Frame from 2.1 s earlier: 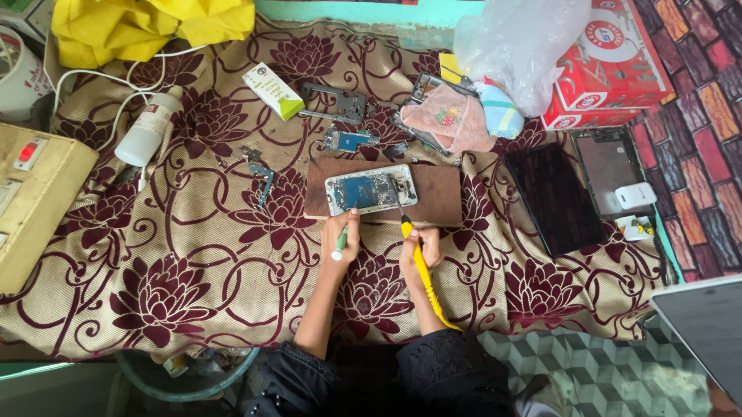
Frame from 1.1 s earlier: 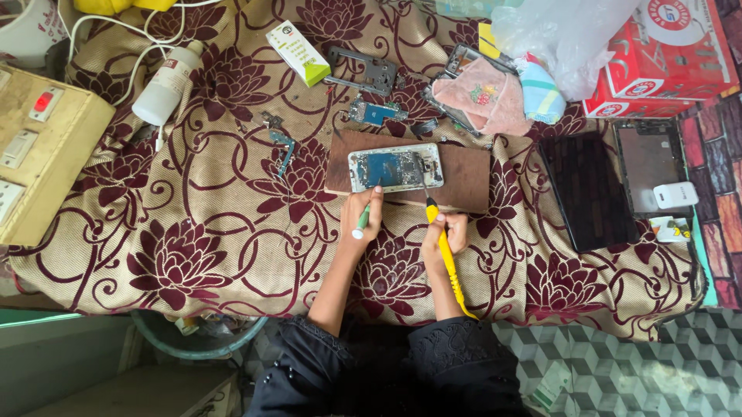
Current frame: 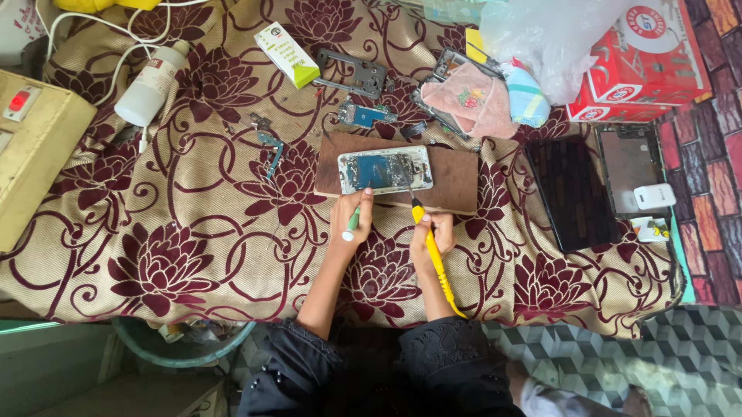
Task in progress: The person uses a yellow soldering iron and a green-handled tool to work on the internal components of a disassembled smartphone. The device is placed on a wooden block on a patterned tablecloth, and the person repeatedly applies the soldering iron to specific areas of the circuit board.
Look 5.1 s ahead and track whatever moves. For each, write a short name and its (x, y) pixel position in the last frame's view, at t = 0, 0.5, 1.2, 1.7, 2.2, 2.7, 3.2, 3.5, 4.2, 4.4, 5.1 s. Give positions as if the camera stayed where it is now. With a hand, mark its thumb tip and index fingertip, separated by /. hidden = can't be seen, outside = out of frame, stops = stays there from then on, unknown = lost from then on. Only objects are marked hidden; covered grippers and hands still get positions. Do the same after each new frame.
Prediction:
yellow soldering iron: (430, 241) (428, 240) (428, 242) (429, 242) (429, 242) (430, 243) (430, 244) (428, 243) (430, 245) (430, 246) (439, 267)
right hand: (427, 215)/(429, 221) (426, 214)/(427, 218) (428, 215)/(428, 220) (428, 215)/(430, 223) (428, 216)/(429, 225) (431, 216)/(431, 224) (430, 218)/(431, 226) (430, 217)/(430, 228) (433, 219)/(432, 227) (432, 219)/(432, 227) (438, 246)/(439, 250)

